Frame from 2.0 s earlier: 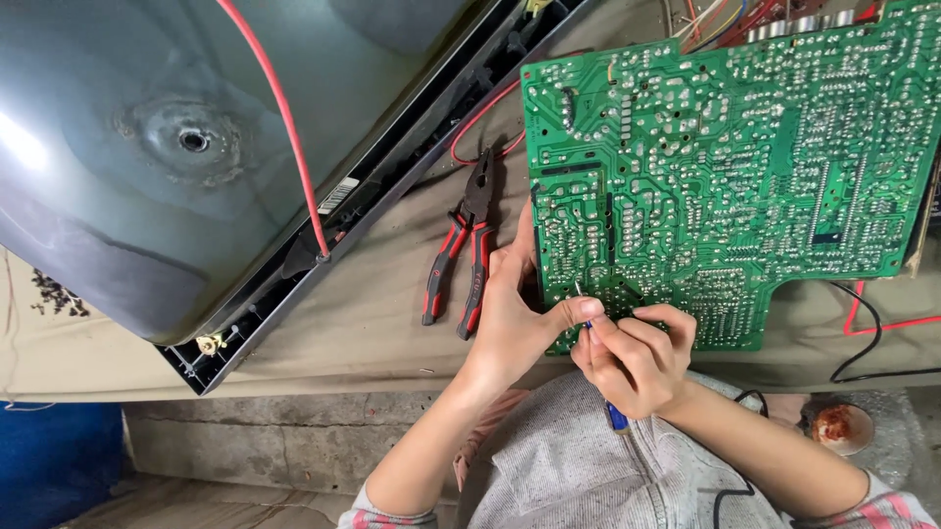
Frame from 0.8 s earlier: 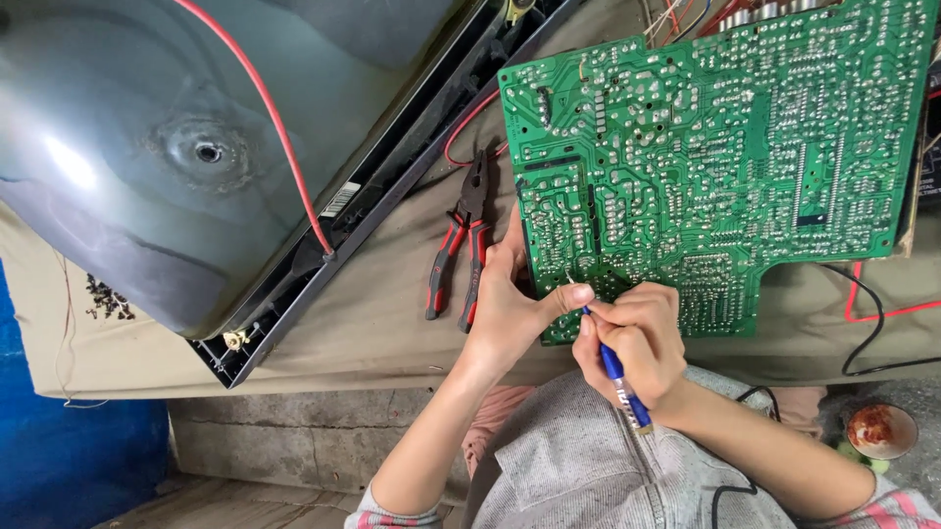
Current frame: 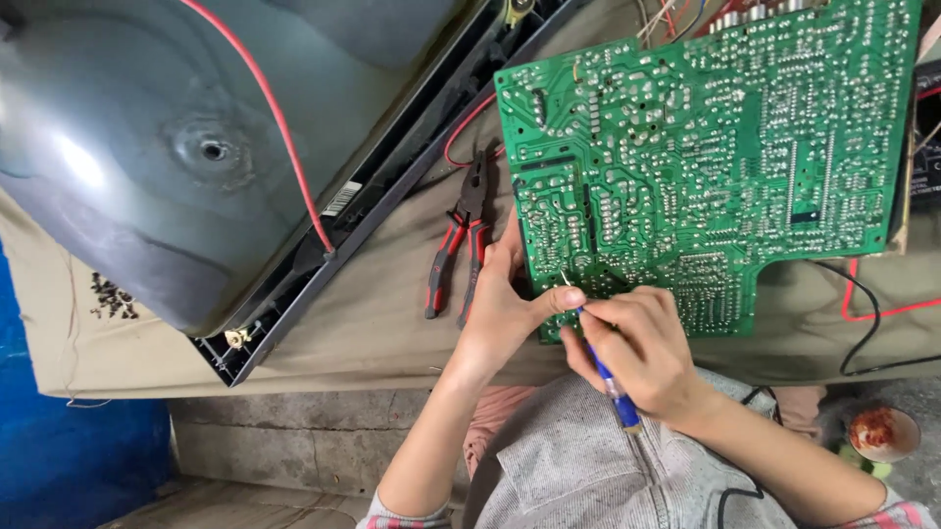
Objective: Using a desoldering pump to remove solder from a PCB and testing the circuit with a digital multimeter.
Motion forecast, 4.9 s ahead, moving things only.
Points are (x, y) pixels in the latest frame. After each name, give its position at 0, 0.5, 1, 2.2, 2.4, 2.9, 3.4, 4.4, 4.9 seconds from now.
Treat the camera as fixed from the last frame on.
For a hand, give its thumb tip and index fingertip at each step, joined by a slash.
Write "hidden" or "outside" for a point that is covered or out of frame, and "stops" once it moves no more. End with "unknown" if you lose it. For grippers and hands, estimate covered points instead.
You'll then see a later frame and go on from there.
blue tester screwdriver: (603, 364) (602, 323) (598, 334) (601, 328) (603, 332) (600, 330) (598, 329) (652, 321) (653, 315)
large green circuit board: (698, 176) (690, 175) (674, 170) (682, 172) (681, 171) (678, 171) (679, 171) (668, 174) (655, 176)
left hand: (614, 295)/(534, 192) (597, 299)/(516, 191) (570, 286)/(515, 194) (590, 294)/(525, 217) (590, 291)/(523, 211) (588, 288)/(522, 213) (589, 284)/(522, 215) (547, 277)/(519, 215) (551, 284)/(518, 212)
right hand: (572, 324)/(583, 322) (585, 339)/(577, 332) (557, 358)/(557, 326) (565, 341)/(572, 328) (564, 348)/(571, 334) (562, 345)/(572, 331) (564, 343)/(579, 333) (606, 305)/(609, 285) (615, 299)/(609, 293)

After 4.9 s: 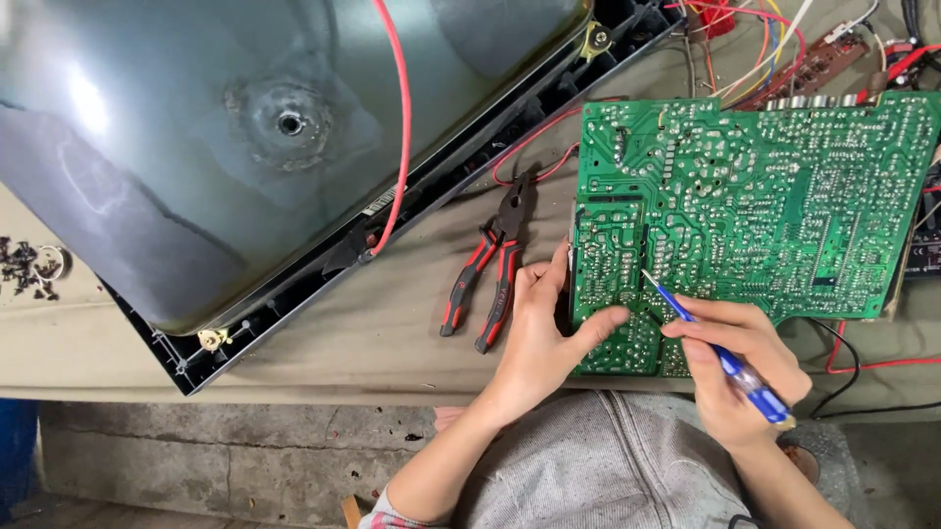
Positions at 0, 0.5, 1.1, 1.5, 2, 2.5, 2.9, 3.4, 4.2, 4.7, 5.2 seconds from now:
blue tester screwdriver: (720, 354) (888, 320) (918, 316) outside outside stops
large green circuit board: (743, 223) (721, 256) (697, 274) (712, 264) (726, 258) (727, 259) (745, 277) (714, 223) (722, 215) stops
black digital multimeter: hidden hidden outside outside outside (918, 284) (884, 275) (880, 321) (874, 379) (882, 367) (911, 363)
left hand: (623, 314)/(579, 237) (630, 319)/(598, 251) (621, 335)/(558, 255) (642, 323)/(571, 248) (659, 329)/(592, 240) (658, 328)/(586, 246) (670, 302)/(605, 228) (631, 227)/(599, 177) (893, 405)/outside (914, 314)/outside (849, 402)/(888, 380)
right hand: (692, 336)/(678, 328) (869, 281)/(872, 269) outside outside outside (935, 255)/outside (928, 245)/(922, 245) (892, 307)/(895, 321) (882, 367)/(890, 392) (896, 357)/(891, 370) (899, 345)/(901, 358)

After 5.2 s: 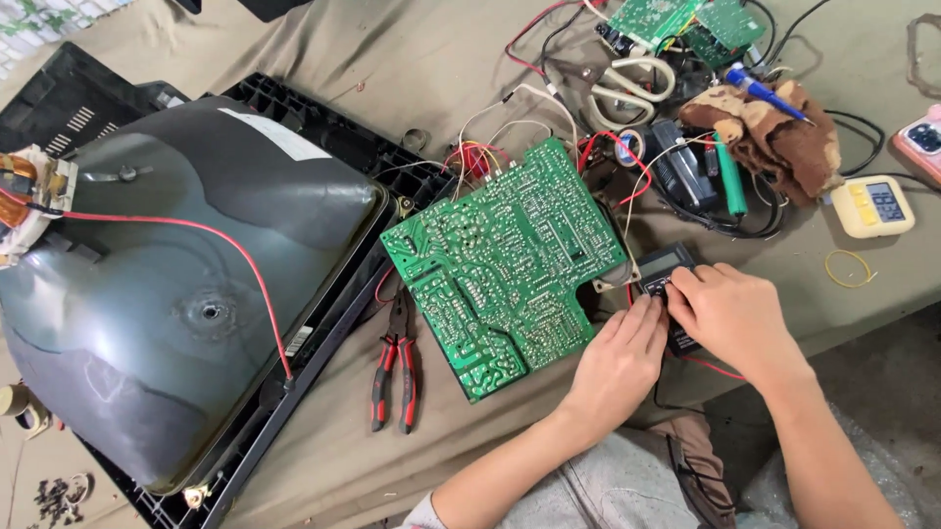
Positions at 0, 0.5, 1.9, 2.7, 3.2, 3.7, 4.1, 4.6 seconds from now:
black digital multimeter: (672, 295) (672, 293) (693, 285) (659, 268) stops
black test probe: hidden hidden hidden hidden hidden hidden (649, 435) (554, 425)
left hand: (653, 343)/(664, 314) (646, 345)/(660, 314) (682, 390)/(681, 386) (557, 527)/(588, 457) outside (680, 513)/(722, 495) (594, 360)/(685, 404) (543, 420)/(586, 395)
right hand: (678, 286)/(687, 294) (677, 279)/(690, 302) (729, 310)/(728, 281) (668, 295)/(675, 273) (643, 404)/(606, 345) (707, 412)/(681, 434) (693, 500)/(651, 490) (668, 323)/(702, 279)

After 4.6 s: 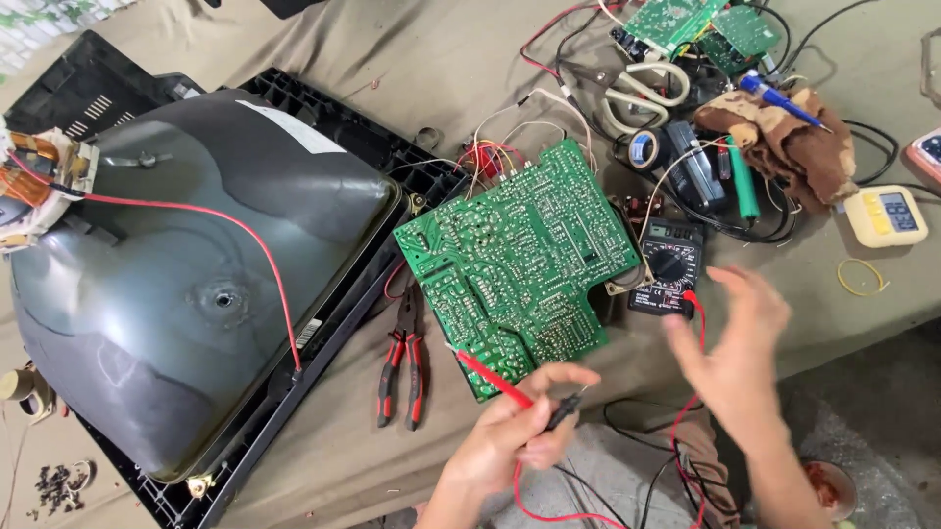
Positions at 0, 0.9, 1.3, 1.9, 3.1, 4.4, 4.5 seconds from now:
black digital multimeter: (668, 266) (661, 329) (626, 342) (676, 303) (660, 281) stops
red test probe: (494, 379) (524, 405) (517, 407) (517, 406) (373, 481) (405, 446) (414, 443)
black test probe: (560, 411) (530, 370) (529, 369) (529, 369) (691, 348) (530, 373) (531, 373)
left hand: (549, 405)/(592, 383) (527, 354)/(532, 347) (515, 351)/(527, 347) (520, 360)/(526, 338) (345, 448)/(320, 392) (380, 433)/(385, 442) (389, 433)/(394, 439)
right hand: (674, 317)/(709, 274) (654, 387)/(683, 303) (623, 394)/(646, 316) (640, 345)/(704, 288) (655, 318)/(643, 323) (495, 342)/(524, 369) (496, 341)/(522, 369)

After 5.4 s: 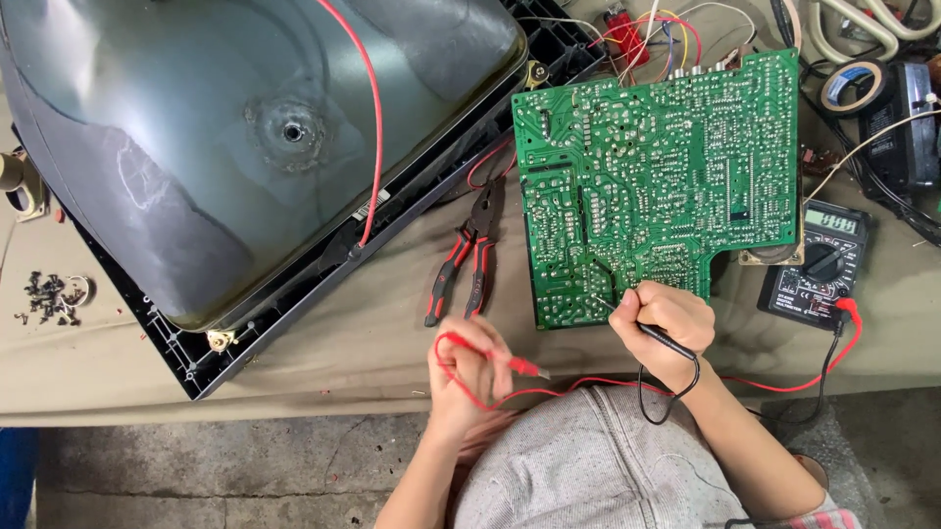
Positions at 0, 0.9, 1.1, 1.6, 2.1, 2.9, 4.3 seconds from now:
red test probe: (503, 357) (505, 292) (517, 301) (533, 317) (544, 316) (546, 314) (543, 308)
left hand: (461, 346)/(482, 353) (502, 288)/(510, 290) (528, 298)/(533, 296) (563, 314)/(563, 309) (576, 313)/(577, 306) (571, 313)/(568, 306) (568, 306)/(566, 301)

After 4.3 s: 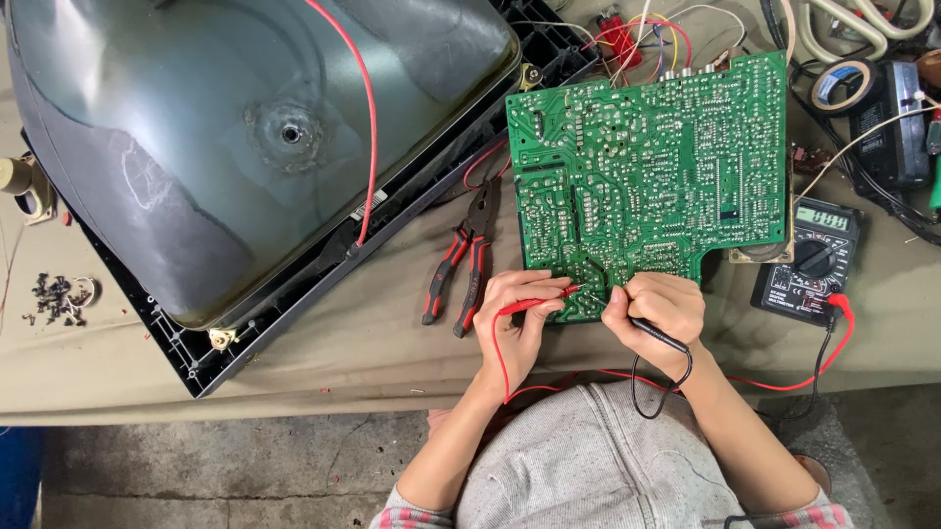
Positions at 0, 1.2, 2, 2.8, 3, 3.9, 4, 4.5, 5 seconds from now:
red test probe: (538, 301) (541, 302) (540, 299) (564, 271) (565, 271) (527, 300) (518, 303) (528, 299) (538, 301)
black test probe: (657, 332) (654, 336) (647, 315) (661, 312) (660, 311) (654, 318) (645, 319) (646, 322) (667, 318)
left hand: (563, 299)/(561, 294) (569, 300)/(562, 293) (566, 300)/(561, 290) (581, 260)/(580, 266) (580, 258)/(582, 266) (551, 292)/(547, 293) (545, 294)/(542, 294) (549, 287)/(547, 288) (561, 296)/(560, 294)
right hand: (617, 283)/(640, 325) (609, 286)/(641, 327) (595, 315)/(607, 297) (622, 302)/(627, 288) (630, 300)/(626, 289) (615, 286)/(624, 322) (609, 283)/(628, 326) (612, 276)/(629, 324) (624, 277)/(658, 328)

